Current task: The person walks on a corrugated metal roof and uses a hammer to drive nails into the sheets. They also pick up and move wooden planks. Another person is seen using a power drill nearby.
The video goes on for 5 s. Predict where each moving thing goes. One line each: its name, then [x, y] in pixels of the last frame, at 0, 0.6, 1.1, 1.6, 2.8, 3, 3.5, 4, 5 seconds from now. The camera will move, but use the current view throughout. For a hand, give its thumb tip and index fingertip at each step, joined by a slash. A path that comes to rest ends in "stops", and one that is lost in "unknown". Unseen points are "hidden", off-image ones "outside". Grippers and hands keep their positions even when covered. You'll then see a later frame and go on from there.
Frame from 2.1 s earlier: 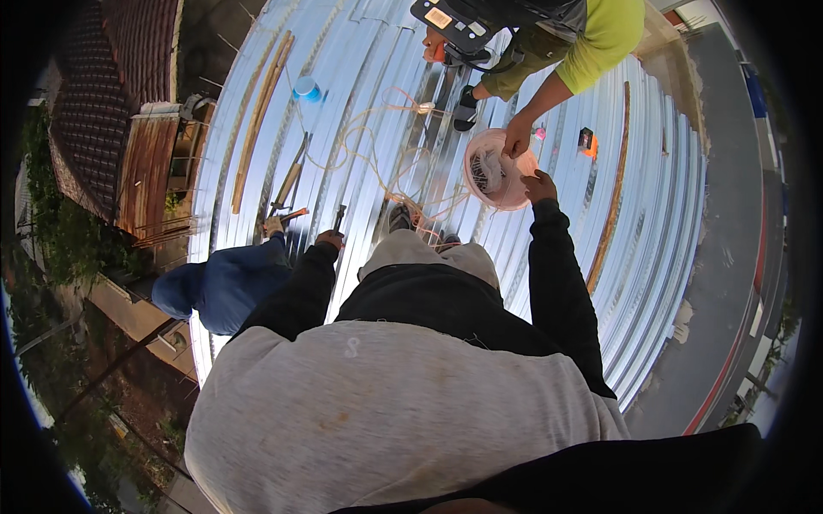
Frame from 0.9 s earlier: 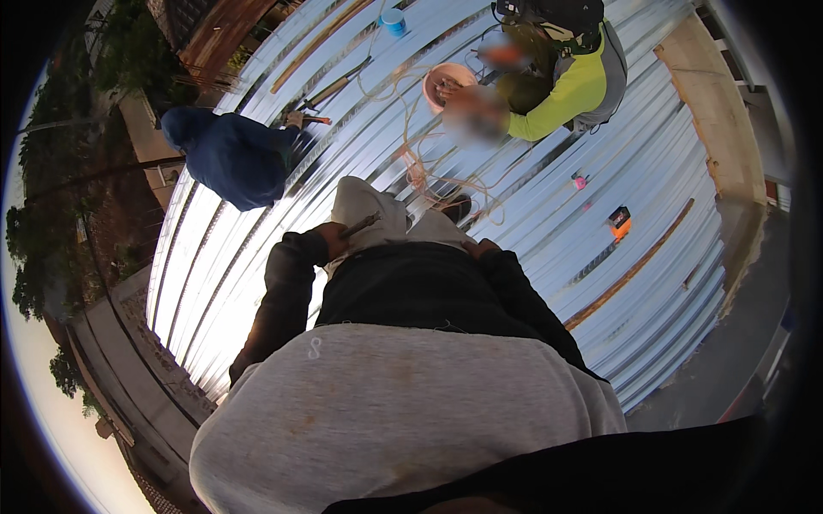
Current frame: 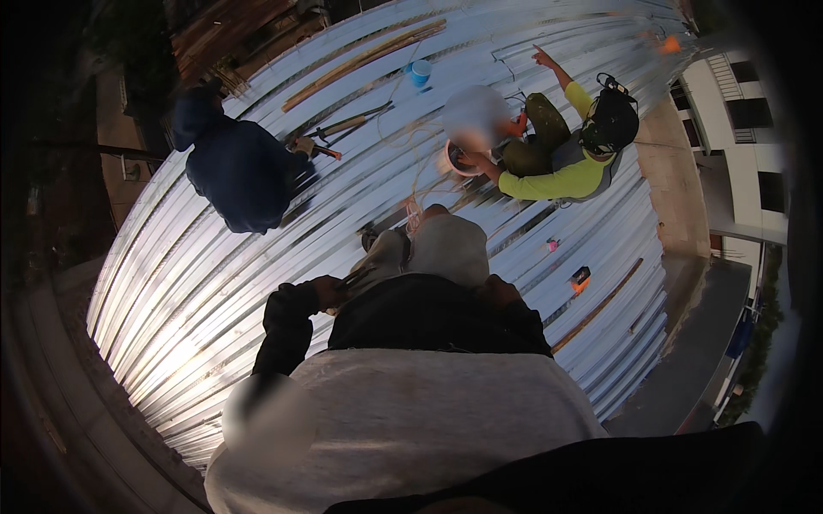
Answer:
metal pincers with black and orange handles: [350, 280] [322, 249] [331, 236] [329, 231] [303, 200] [353, 172] [404, 140] [425, 156] [435, 104]
left hand: [351, 296]/[342, 301] [318, 268]/[307, 273] [325, 253]/[317, 255] [323, 251]/[318, 251] [316, 209]/[320, 214] [355, 160]/[370, 169] [336, 237]/[330, 240] [357, 201]/[360, 209] [384, 164]/[386, 163]
right hand: [472, 288]/[486, 286] [444, 236]/[450, 239] [460, 241]/[466, 251] [456, 237]/[460, 246] [424, 224]/[447, 209] [370, 214]/[376, 189] [405, 161]/[401, 157] [421, 175]/[424, 178] [433, 117]/[432, 117]

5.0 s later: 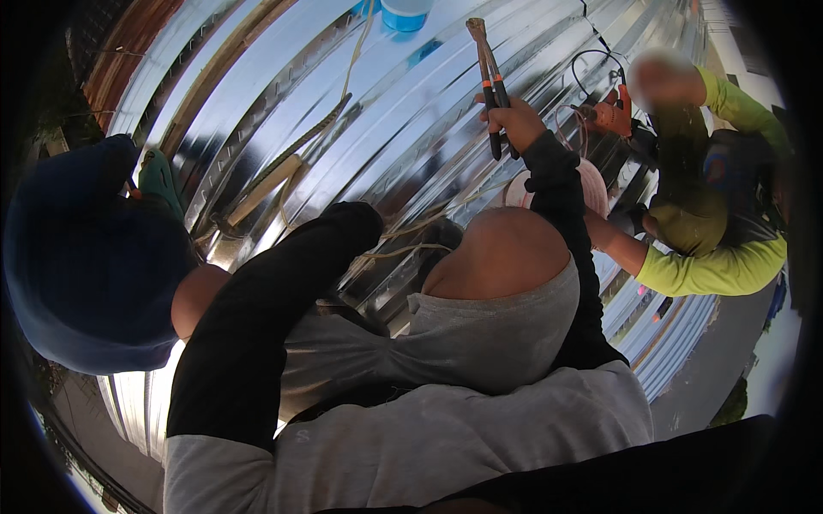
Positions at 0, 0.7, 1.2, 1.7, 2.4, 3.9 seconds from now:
metal pincers with black and orange handles: [491, 84] [449, 140] [433, 114] [437, 124] [507, 109] [532, 132]
left hand: [387, 236]/[390, 226] [406, 147]/[405, 148] [431, 129]/[428, 126] [434, 125]/[443, 129] [374, 167]/[365, 148] [379, 165]/[370, 148]
right hand: [493, 123]/[485, 119] [443, 163]/[437, 149] [443, 146]/[447, 159] [443, 165]/[439, 131] [535, 125]/[533, 121] [546, 158]/[547, 152]

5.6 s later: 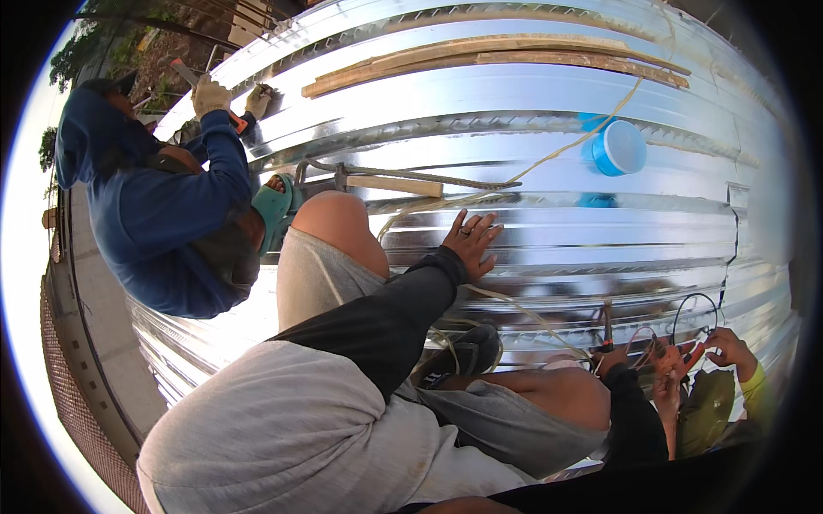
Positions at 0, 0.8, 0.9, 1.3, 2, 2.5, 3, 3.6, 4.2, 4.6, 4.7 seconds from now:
left hand: [492, 258]/[499, 229] [494, 260]/[501, 227] [493, 260]/[500, 228] [494, 260]/[501, 226] [493, 258]/[502, 226] [403, 334]/[399, 329] [401, 334]/[401, 326] [293, 94]/[300, 96] [454, 226]/[446, 206] [437, 227]/[420, 209] [438, 227]/[422, 208]
right hand: [591, 354]/[599, 360] [596, 357]/[606, 365] [594, 358]/[604, 365] [595, 362]/[603, 365] [603, 359]/[608, 366] [594, 355]/[603, 363] [596, 356]/[600, 360] [599, 346]/[602, 352] [607, 359]/[610, 364] [604, 347]/[609, 353] [604, 344]/[609, 351]

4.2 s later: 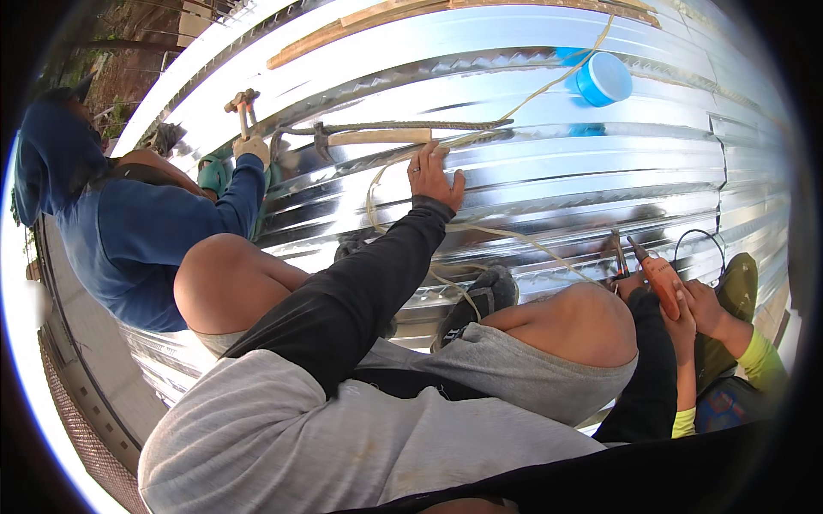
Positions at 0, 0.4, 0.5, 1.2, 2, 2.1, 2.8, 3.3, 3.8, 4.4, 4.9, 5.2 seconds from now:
metal pincers with black and orange handles: [620, 258] [616, 254] [615, 254] [618, 261] [617, 264] [617, 260] hidden hidden [607, 245] [608, 246] [608, 252] [612, 253]
left hand: [454, 168]/[444, 148] [436, 173]/[415, 156] [437, 173]/[416, 156] [439, 174]/[419, 156] [440, 174]/[419, 157] [439, 174]/[420, 157] [437, 173]/[419, 155] [432, 170]/[415, 153] [435, 169]/[415, 152] [429, 167]/[411, 149] [433, 167]/[416, 149] [436, 170]/[419, 153]
right hand: [621, 291]/[624, 297] [616, 279]/[621, 286] [616, 277]/[620, 284] [615, 291]/[617, 293] [619, 281]/[625, 283] [617, 280]/[623, 281] [578, 173]/[584, 175] [614, 239]/[615, 235] [608, 264]/[612, 261] [605, 272]/[607, 274] [608, 272]/[609, 279] [612, 272]/[616, 283]

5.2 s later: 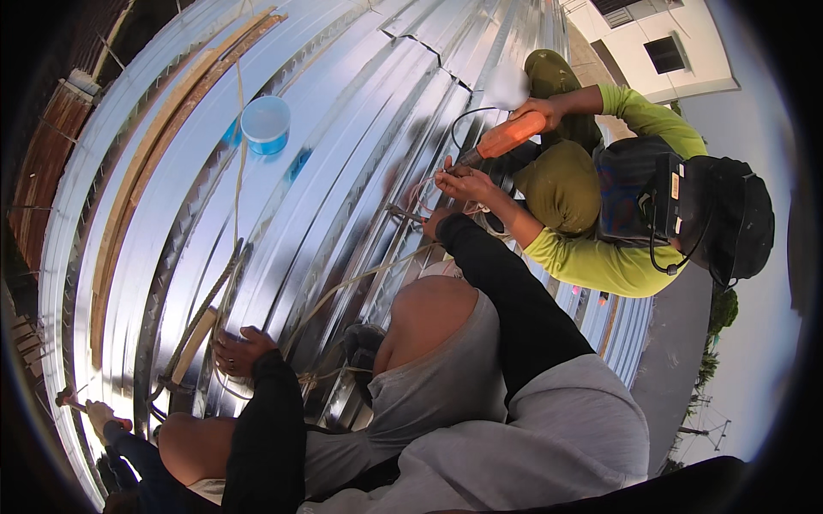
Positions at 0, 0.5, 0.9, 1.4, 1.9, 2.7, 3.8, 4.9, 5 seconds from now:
right hand: [423, 226]/[437, 226] [429, 226]/[441, 227] [436, 218]/[445, 217] [433, 231]/[446, 231] [435, 227]/[447, 222] [439, 226]/[451, 225] stops

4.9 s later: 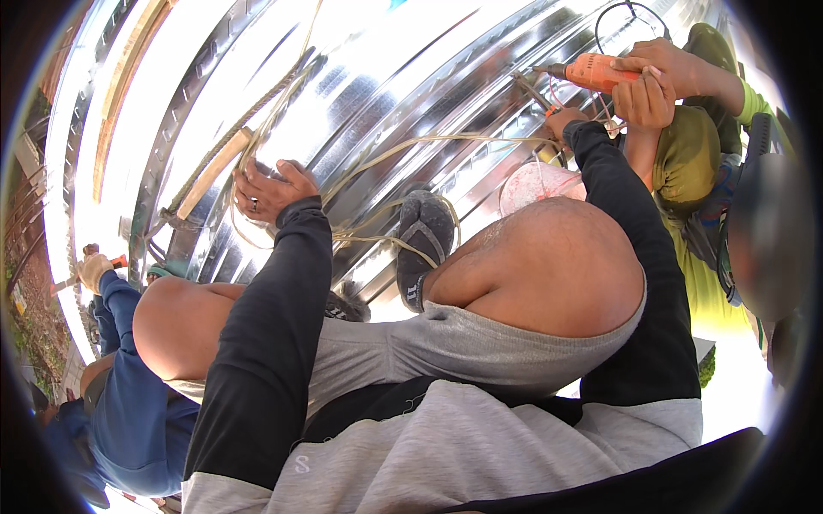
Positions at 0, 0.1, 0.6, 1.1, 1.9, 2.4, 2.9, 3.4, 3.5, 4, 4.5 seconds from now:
metal pincers with black and orange handles: [535, 94] [537, 95] [536, 94] [536, 94] [538, 94] [537, 95] [536, 94] [554, 62] [562, 33] hidden hidden
right hand: [550, 126]/[557, 123] [552, 126]/[558, 123] [551, 127]/[558, 126] [554, 122]/[558, 127] [550, 124]/[559, 125] [551, 123]/[559, 124] [552, 123]/[555, 127] [597, 94]/[588, 93] [604, 83]/[589, 70] unknown

